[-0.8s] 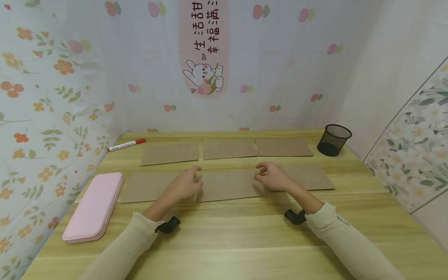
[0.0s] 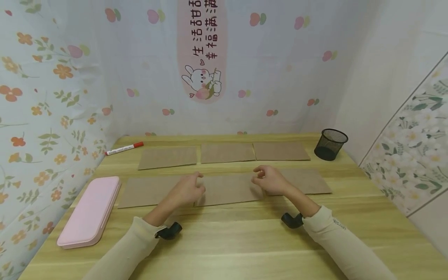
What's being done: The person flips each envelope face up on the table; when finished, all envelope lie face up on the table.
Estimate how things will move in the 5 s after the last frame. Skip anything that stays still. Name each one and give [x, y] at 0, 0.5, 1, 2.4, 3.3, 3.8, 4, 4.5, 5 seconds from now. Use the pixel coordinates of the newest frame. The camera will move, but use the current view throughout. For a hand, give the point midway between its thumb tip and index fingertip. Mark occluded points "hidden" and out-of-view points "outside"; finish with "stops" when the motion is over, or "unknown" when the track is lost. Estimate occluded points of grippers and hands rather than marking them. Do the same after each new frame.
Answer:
brown paper envelope: [227, 188] [227, 189] [226, 190] [227, 173] [227, 169] [225, 166] [226, 172] [226, 178] [227, 182]
left hand: [206, 182] [207, 182] [204, 177] [196, 169] [195, 170] [193, 170] [195, 172] [196, 180] [199, 185]
right hand: [255, 176] [255, 175] [259, 173] [262, 166] [263, 167] [263, 167] [263, 170] [262, 176] [262, 178]

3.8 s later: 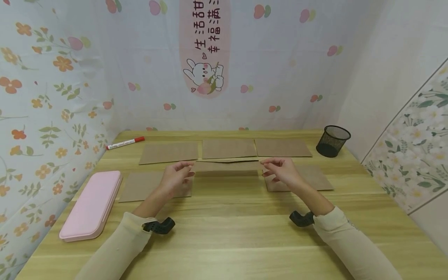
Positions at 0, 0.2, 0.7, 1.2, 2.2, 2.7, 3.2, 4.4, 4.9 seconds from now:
brown paper envelope: [227, 162] [228, 168] [228, 174] [228, 178] [229, 182] stops
left hand: [194, 166] [196, 168] [198, 176] [201, 180] [205, 183] [219, 179] [243, 181] [280, 174] [278, 173]
right hand: [265, 163] [264, 166] [263, 173] [264, 175] [263, 178] [277, 175] [296, 174] [327, 171] [328, 172]

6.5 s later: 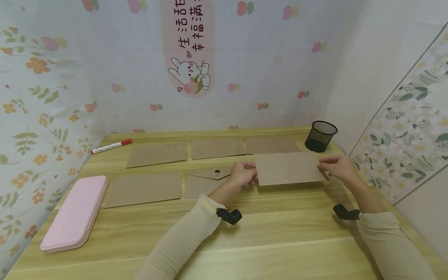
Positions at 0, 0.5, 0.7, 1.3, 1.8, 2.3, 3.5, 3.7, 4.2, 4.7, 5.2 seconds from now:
brown paper envelope: [288, 168] [289, 166] [289, 163] [290, 164] [289, 169] [287, 173] [284, 176] stops
left hand: [259, 170] [260, 168] [260, 166] [260, 166] [263, 174] [262, 176] [266, 179] [267, 179] [265, 179] [261, 172] [260, 157]
right hand: [322, 163] [324, 161] [325, 160] [327, 160] [326, 168] [325, 170] [319, 174] [319, 174] [319, 173] [316, 167] [309, 160]

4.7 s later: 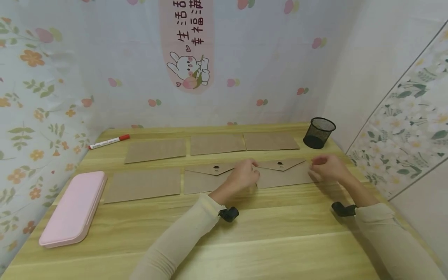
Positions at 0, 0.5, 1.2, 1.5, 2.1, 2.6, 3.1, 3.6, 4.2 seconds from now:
brown paper envelope: [271, 141] [271, 141] [271, 141] [273, 141] [274, 141] [274, 142] [274, 140] [276, 137] [278, 132]
left hand: [261, 169] [260, 154] [253, 138] [252, 136] [252, 138] [256, 139] [251, 146] [250, 138] [253, 132]
right hand: [314, 164] [307, 157] [300, 140] [300, 139] [300, 141] [301, 140] [303, 138] [305, 136] [308, 132]

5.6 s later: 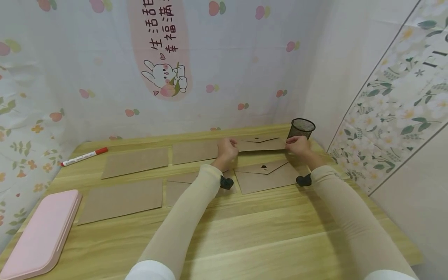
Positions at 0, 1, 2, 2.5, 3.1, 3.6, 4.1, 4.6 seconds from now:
brown paper envelope: [200, 152] [200, 152] [200, 152] [200, 150] [200, 151] [199, 146] [199, 143] [199, 138]
left hand: [238, 147] [239, 148] [181, 143] [178, 146] [177, 146] [173, 147] [173, 145] [173, 141]
right hand: [288, 145] [282, 141] [238, 139] [226, 143] [225, 143] [229, 141] [229, 139] [230, 135]

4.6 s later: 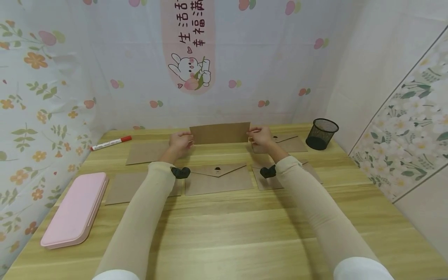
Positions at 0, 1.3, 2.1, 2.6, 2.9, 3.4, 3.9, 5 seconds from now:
brown paper envelope: [220, 133] [220, 142] stops
left hand: [195, 135] [195, 144] [200, 147] [193, 144] [169, 140] [139, 152] [133, 154] [127, 147]
right hand: [250, 132] [249, 140] [247, 143] [242, 141] [227, 139] [198, 142] [183, 150] [188, 142]

